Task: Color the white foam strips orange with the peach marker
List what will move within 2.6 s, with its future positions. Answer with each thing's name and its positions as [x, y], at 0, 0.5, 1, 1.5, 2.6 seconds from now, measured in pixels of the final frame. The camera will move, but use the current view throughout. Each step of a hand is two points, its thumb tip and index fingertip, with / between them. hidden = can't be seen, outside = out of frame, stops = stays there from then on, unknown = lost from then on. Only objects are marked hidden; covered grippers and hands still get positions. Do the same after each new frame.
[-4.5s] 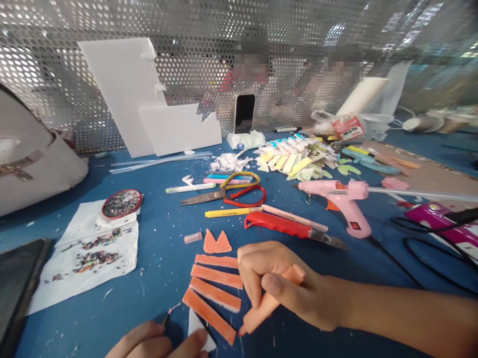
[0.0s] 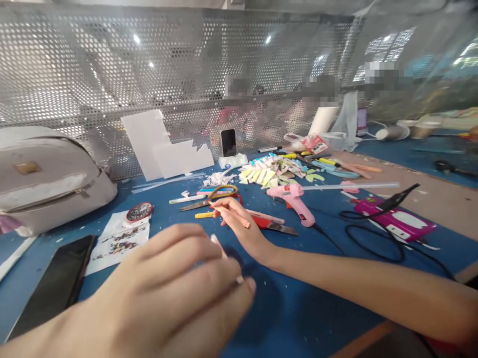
peach marker: [235, 215] [233, 215] [232, 212] [236, 210] [222, 255]
fish-shaped set of joined orange and white foam strips: [225, 257] [225, 260] [224, 264] [224, 268] [196, 273]
right hand: [221, 208]/[214, 207] [220, 208]/[213, 209] [222, 206]/[215, 206] [225, 203]/[216, 205] [209, 249]/[218, 257]

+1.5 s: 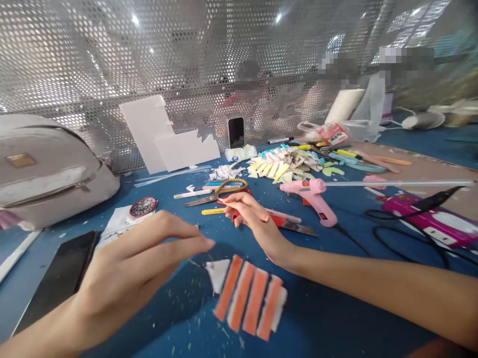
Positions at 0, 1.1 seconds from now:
peach marker: [249, 210] [235, 262]
fish-shaped set of joined orange and white foam strips: [249, 296] [205, 282]
left hand: [187, 251]/[213, 249] [171, 315]/[174, 287]
right hand: [236, 202]/[226, 204] [220, 255]/[230, 264]

